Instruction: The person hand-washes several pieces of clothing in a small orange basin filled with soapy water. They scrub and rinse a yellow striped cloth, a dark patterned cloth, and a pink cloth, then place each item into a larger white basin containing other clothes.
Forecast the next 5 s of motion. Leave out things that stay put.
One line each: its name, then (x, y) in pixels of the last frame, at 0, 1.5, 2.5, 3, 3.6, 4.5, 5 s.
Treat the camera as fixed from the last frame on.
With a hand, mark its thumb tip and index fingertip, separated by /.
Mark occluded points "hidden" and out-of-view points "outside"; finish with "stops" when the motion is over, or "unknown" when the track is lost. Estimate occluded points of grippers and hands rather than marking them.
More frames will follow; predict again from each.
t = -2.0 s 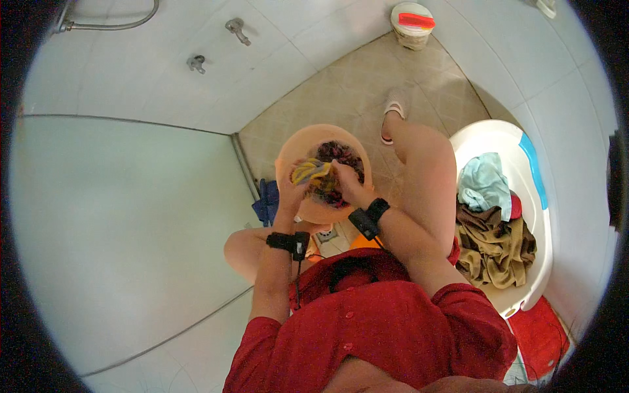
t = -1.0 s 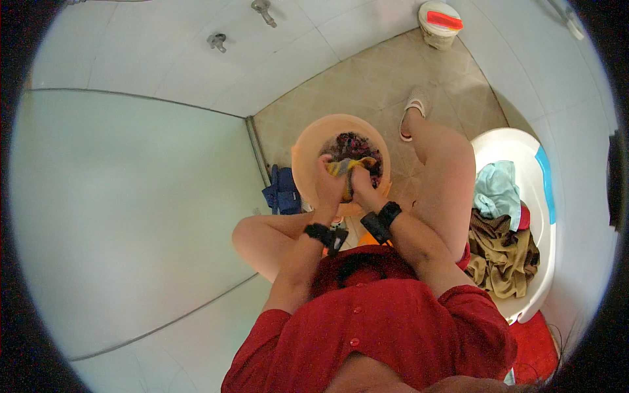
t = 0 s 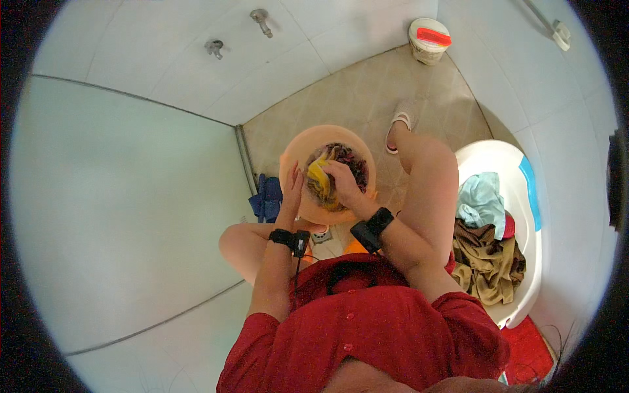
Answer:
yellow and gray striped cloth: (320, 179) (333, 175) (329, 183) (324, 188) (344, 170) (335, 171) (329, 183)
left hand: (304, 175)/(300, 166) (346, 175)/(343, 183) (329, 173)/(324, 177) (311, 166)/(304, 165) (336, 192)/(337, 179) (324, 157)/(327, 158) (329, 165)/(326, 165)
right hand: (323, 167)/(318, 171) (342, 169)/(333, 176) (335, 180)/(325, 182) (327, 187)/(323, 191) (348, 178)/(351, 167) (349, 155)/(342, 157) (339, 174)/(332, 178)

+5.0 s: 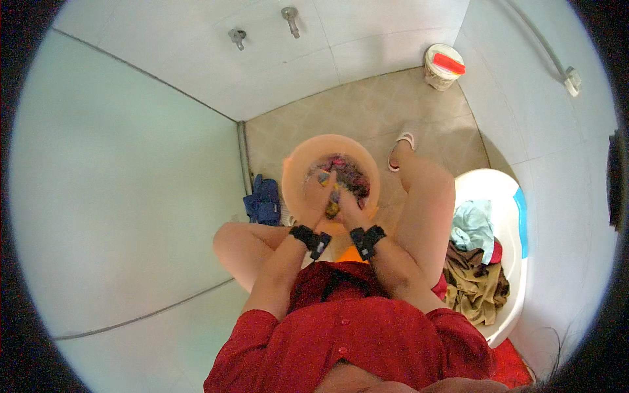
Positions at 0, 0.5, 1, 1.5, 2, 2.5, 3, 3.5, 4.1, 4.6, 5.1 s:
yellow and gray striped cloth: (331, 193) (334, 188) (341, 185) (342, 181) (331, 192) (322, 192) (313, 181) (321, 196) (334, 191) (330, 177) (329, 177)
left hand: (336, 175)/(332, 174) (343, 184)/(337, 183) (346, 183)/(341, 181) (343, 177)/(340, 188) (337, 177)/(336, 184) (311, 175)/(307, 176) (309, 182)/(301, 162) (330, 177)/(319, 175) (347, 191)/(341, 191) (320, 178)/(316, 166) (335, 197)/(335, 192)
right hand: (341, 185)/(333, 188) (353, 180)/(341, 183) (344, 180)/(336, 181) (338, 182)/(331, 184) (331, 186)/(333, 189) (326, 179)/(323, 180) (345, 164)/(333, 169) (321, 185)/(321, 187) (346, 179)/(337, 181) (340, 177)/(351, 166) (342, 190)/(344, 186)

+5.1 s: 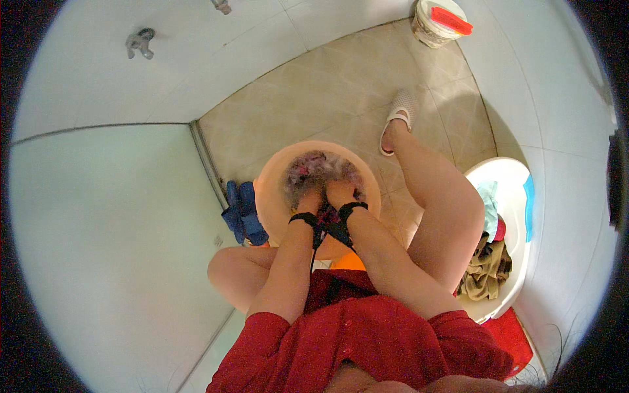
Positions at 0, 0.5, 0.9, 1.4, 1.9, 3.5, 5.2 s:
yellow and gray striped cloth: (312, 184) (312, 187) (311, 212) (316, 205) (319, 201) (312, 202) (307, 191)
left hand: (321, 188)/(320, 181) (309, 194)/(309, 182) (312, 197)/(305, 189) (323, 198)/(317, 197) (328, 206)/(320, 205) (331, 204)/(315, 195) (314, 182)/(304, 167)
right hand: (328, 185)/(330, 177) (335, 169)/(323, 175) (314, 193)/(313, 188) (322, 179)/(316, 189) (330, 187)/(322, 195) (319, 184)/(315, 190) (318, 189)/(324, 185)

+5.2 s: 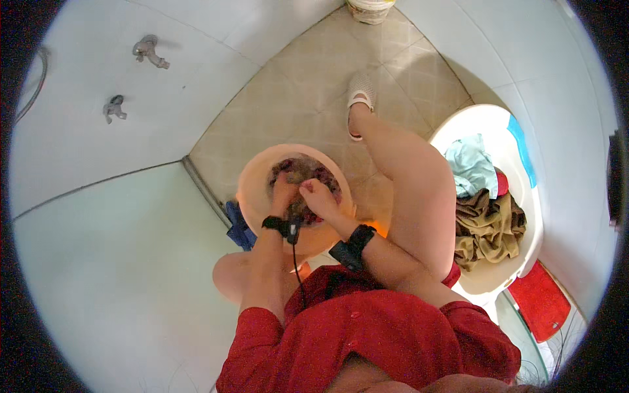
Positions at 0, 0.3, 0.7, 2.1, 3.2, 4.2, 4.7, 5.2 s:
yellow and gray striped cloth: (296, 195) (274, 199) (273, 201) (278, 271) (295, 221) (273, 240) (269, 232) (276, 238)
left hand: (299, 184)/(288, 173) (259, 206)/(255, 194) (261, 211)/(268, 203) (277, 216)/(296, 202) (323, 229)/(295, 199) (279, 255)/(260, 251) (308, 277)/(308, 271) (278, 257)/(263, 248)
right hand: (299, 190)/(305, 185) (296, 204)/(300, 179) (288, 194)/(276, 180) (302, 262)/(276, 256) (279, 190)/(279, 185) (254, 208)/(252, 210) (265, 244)/(271, 236) (248, 213)/(259, 207)

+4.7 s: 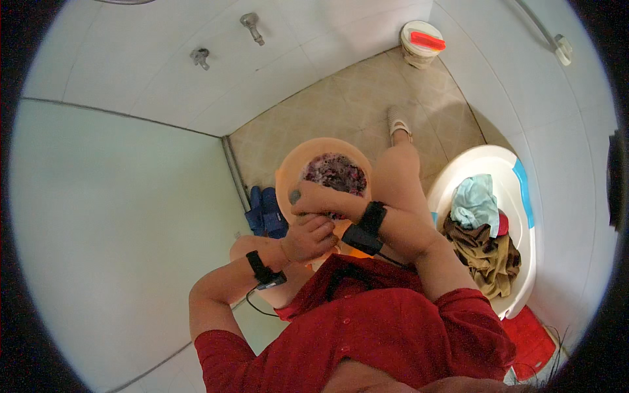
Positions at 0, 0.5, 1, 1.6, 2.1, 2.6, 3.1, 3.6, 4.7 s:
yellow and gray striped cloth: (301, 204) (307, 209) (285, 204) (318, 209) (500, 279) (467, 332) (464, 345) hidden hidden
pink and black patterned cloth: (336, 175) (336, 175) (336, 175) (336, 175) (336, 175) (336, 175) (336, 175) (314, 183) (284, 213)
left hand: (330, 247)/(334, 238) (313, 216)/(304, 202) (277, 221)/(277, 209) (287, 249)/(305, 191) (336, 151)/(334, 140) (307, 171)/(306, 165) (314, 181)/(302, 172) (342, 202)/(341, 190) (218, 231)/(211, 197)
right hand: (298, 210)/(305, 205) (295, 176)/(301, 179) (296, 195)/(292, 187) (371, 268)/(403, 175) (493, 290)/(501, 275) (471, 331)/(472, 339) (513, 271)/(523, 259) (324, 164)/(323, 153) (322, 215)/(323, 188)

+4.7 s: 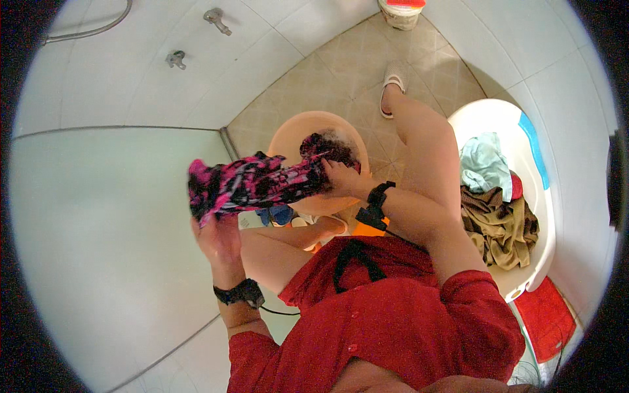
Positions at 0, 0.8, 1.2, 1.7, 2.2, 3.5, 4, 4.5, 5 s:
pink and black patterned cloth: (270, 183) (318, 160) (316, 168) (282, 188) (298, 169) (300, 175) (296, 169) (309, 169) (303, 174)
left hand: (208, 206)/(201, 177) (300, 175)/(284, 170) (291, 164)/(294, 169) (217, 194)/(227, 184) (257, 180)/(257, 175) (255, 172)/(274, 154) (253, 173)/(272, 160) (296, 177)/(279, 151) (255, 182)/(254, 168)
right hand: (324, 187)/(323, 159) (330, 191)/(311, 181) (332, 203)/(324, 195) (316, 164)/(311, 155) (329, 129)/(320, 120) (326, 184)/(333, 180) (324, 129)/(317, 133) (312, 180)/(307, 172) (341, 187)/(336, 175)

